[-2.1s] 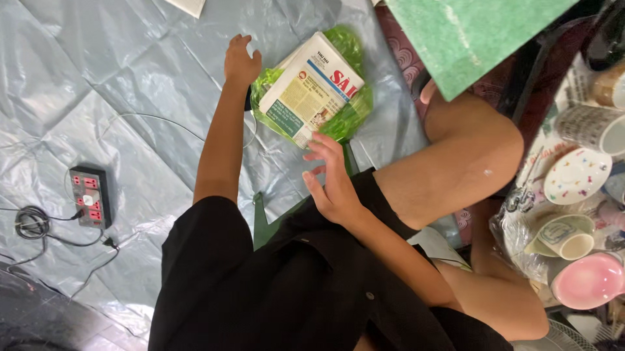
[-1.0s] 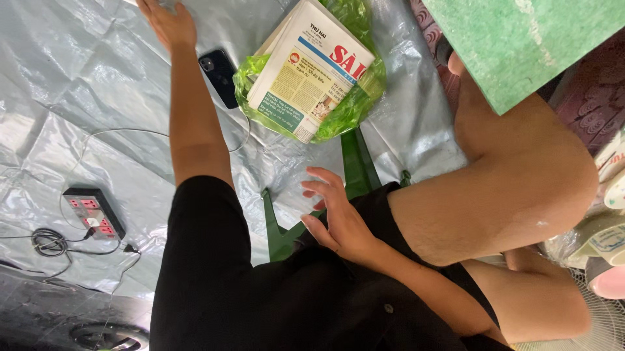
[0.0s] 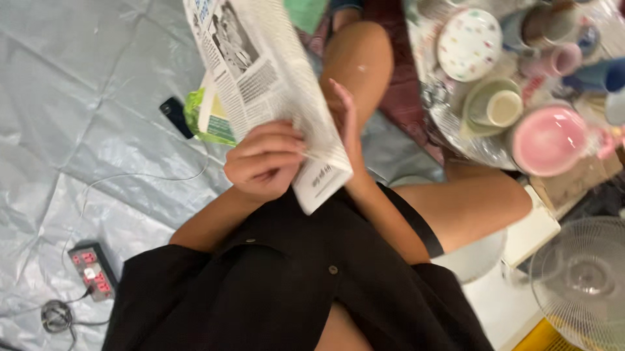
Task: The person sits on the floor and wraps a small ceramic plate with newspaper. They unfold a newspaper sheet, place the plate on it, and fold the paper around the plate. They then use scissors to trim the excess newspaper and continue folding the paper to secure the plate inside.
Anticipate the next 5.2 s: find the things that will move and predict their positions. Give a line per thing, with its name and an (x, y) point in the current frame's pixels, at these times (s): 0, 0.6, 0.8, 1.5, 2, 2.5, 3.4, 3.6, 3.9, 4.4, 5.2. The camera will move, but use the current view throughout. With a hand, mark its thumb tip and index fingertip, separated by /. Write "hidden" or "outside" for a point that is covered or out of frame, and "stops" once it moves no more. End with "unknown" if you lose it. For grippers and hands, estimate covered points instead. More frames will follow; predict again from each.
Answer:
newspaper sheet with blue headlines: (269, 83) (222, 66) (237, 66) (286, 99) (213, 92) (288, 123) (344, 186) (363, 207) (353, 204) (335, 173) (300, 120)
left hand: (303, 152)/(299, 154) (231, 135)/(202, 143) (242, 125)/(210, 142) (267, 144)/(245, 147) (184, 115)/(161, 79) (240, 160)/(227, 150) (339, 244)/(341, 226) (369, 267)/(373, 252) (384, 253)/(386, 236) (303, 141)/(314, 104) (249, 28)/(242, 6)
right hand: (308, 136)/(332, 91) (331, 120)/(341, 85) (358, 95)/(385, 55) (372, 108)/(398, 77) (391, 179)/(435, 130) (367, 170)/(373, 150) (366, 137)/(404, 148) (390, 144)/(428, 137) (399, 172)/(428, 138) (392, 172)/(398, 165) (348, 130)/(387, 99)

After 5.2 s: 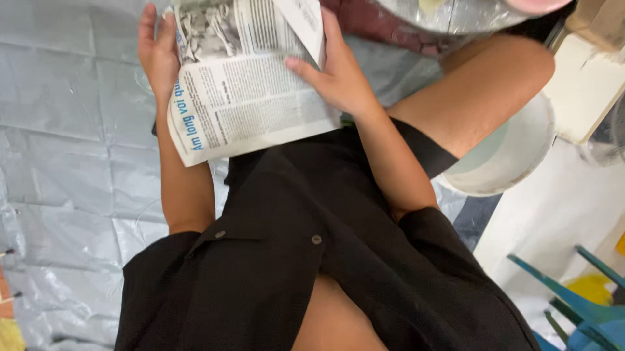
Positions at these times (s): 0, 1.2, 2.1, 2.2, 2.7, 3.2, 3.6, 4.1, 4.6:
newspaper sheet with blue headlines: (249, 78) (290, 61) (246, 78) (235, 74) (214, 53) (221, 43) (193, 53) (222, 53) (225, 56)
silver metal scissors: hidden hidden hidden hidden hidden hidden (409, 47) (393, 89) (371, 77)
left hand: (166, 18)/(151, 1) (248, 111)/(244, 97) (123, 101)/(127, 96) (134, 108)/(125, 100) (286, 128)/(273, 81) (285, 104)/(274, 57) (276, 86)/(262, 41) (281, 60)/(271, 23) (277, 48)/(254, 2)
right hand: (293, 60)/(316, 3) (328, 87)/(328, 77) (413, 18)/(414, 13) (385, 23)/(387, 16) outside outside/(395, 1) (409, 74)/(395, 76) (394, 131)/(378, 129) (375, 107)/(351, 112)

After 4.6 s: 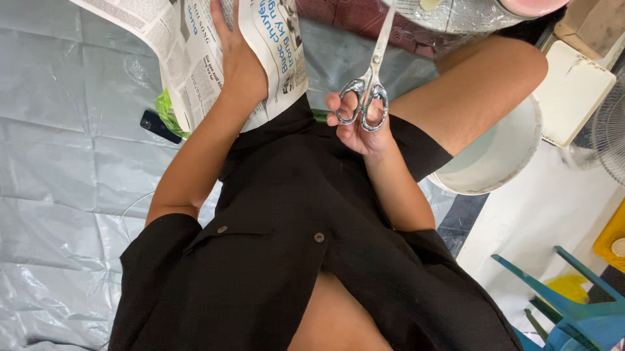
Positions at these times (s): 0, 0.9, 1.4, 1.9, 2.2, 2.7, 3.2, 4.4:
newspaper sheet with blue headlines: (220, 49) (240, 48) (265, 53) (275, 40) (271, 37) (259, 38) (246, 38) (244, 45)
silver metal scissors: (371, 76) (351, 33) (410, 21) outside outside (328, 113) (306, 108) (304, 87)
left hand: (274, 42)/outside (276, 74)/(281, 40) (248, 119)/(255, 102) (255, 94)/(264, 87) (265, 90)/(264, 79) (265, 75)/(268, 64) (262, 71)/(266, 56) (268, 77)/(274, 65)
right hand: (374, 106)/(350, 110) (317, 46)/(323, 48) (395, 16)/(400, 33) outside/(437, 6) (433, 6)/(429, 8) (328, 145)/(325, 144) (310, 126)/(314, 142) (306, 106)/(319, 126)

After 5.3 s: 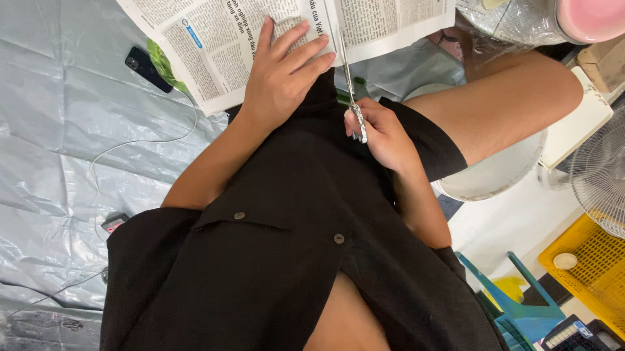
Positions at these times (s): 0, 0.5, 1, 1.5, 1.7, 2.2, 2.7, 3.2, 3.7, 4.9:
newspaper sheet with blue headlines: (298, 24) (301, 23) (304, 23) (304, 24) (298, 23) (296, 27) (287, 32) (290, 29) (281, 30) (270, 27)
silver metal scissors: (352, 96) (351, 97) (360, 100) (375, 87) (379, 88) (367, 85) (353, 81) (351, 82) (355, 82) (357, 77)
left hand: (321, 69)/(330, 58) (322, 66)/(330, 56) (325, 67)/(333, 56) (324, 71)/(333, 55) (324, 72)/(333, 58) (320, 75)/(329, 61) (326, 90)/(332, 78) (326, 92)/(332, 80) (325, 94)/(333, 82) (324, 100)/(330, 90)
right hand: (349, 114)/(352, 134) (346, 116)/(350, 134) (357, 123)/(362, 140) (383, 106)/(378, 131) (390, 105)/(388, 135) (389, 99)/(373, 130) (357, 103)/(354, 122) (352, 105)/(351, 123) (364, 102)/(354, 123) (381, 94)/(356, 125)

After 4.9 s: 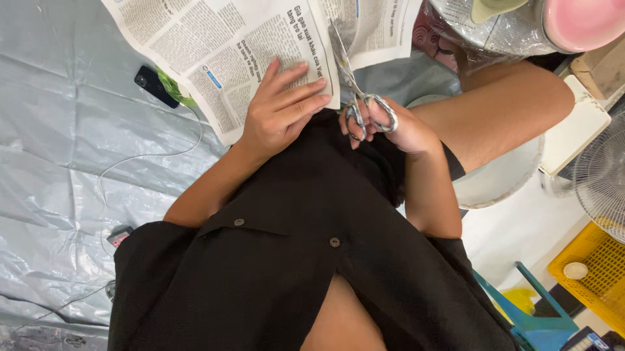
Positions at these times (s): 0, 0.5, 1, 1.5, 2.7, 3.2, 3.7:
newspaper sheet with blue headlines: (269, 41) (271, 42) (272, 42) (254, 43) (230, 51) (240, 55) (249, 60)
silver metal scissors: (353, 86) (346, 77) (342, 80) (347, 75) (345, 64) (354, 62) (344, 55)
left hand: (321, 109)/(327, 99) (324, 119)/(332, 109) (323, 119)/(330, 108) (323, 122)/(332, 112) (326, 134)/(335, 124) (330, 147)/(339, 139) (330, 152)/(341, 144)
right hand: (376, 101)/(353, 132) (348, 91)/(341, 112) (340, 93)/(341, 114) (353, 91)/(354, 116) (345, 71)/(347, 96) (349, 57)/(345, 86) (337, 57)/(340, 86)

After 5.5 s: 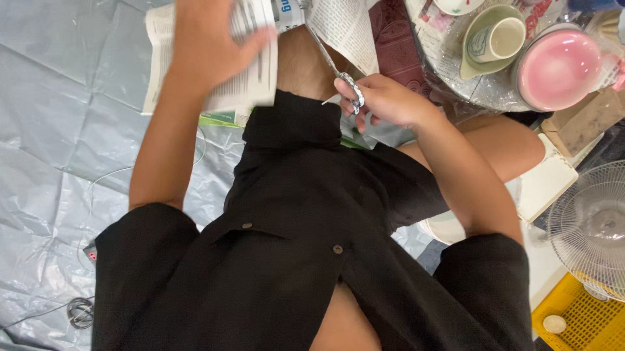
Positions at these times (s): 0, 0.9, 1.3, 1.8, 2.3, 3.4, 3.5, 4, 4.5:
newspaper sheet with blue headlines: (254, 44) (279, 89) (293, 106) (290, 113) (289, 111) (286, 92) (287, 90) (278, 83) (287, 84)
silver metal scissors: (339, 74) (373, 98) (375, 113) (368, 125) (366, 121) (355, 106) (352, 106) (350, 98) (353, 81)
left hand: (272, 40)/outside (320, 136)/(329, 125) (339, 168)/(351, 156) stops
right hand: (338, 83)/(356, 113) (377, 105)/(400, 136) (377, 124)/(405, 148) (369, 136)/(404, 155) (370, 131)/(393, 151) (350, 117)/(345, 124) (347, 119)/(340, 115) (347, 106)/(341, 106) (348, 89)/(348, 107)

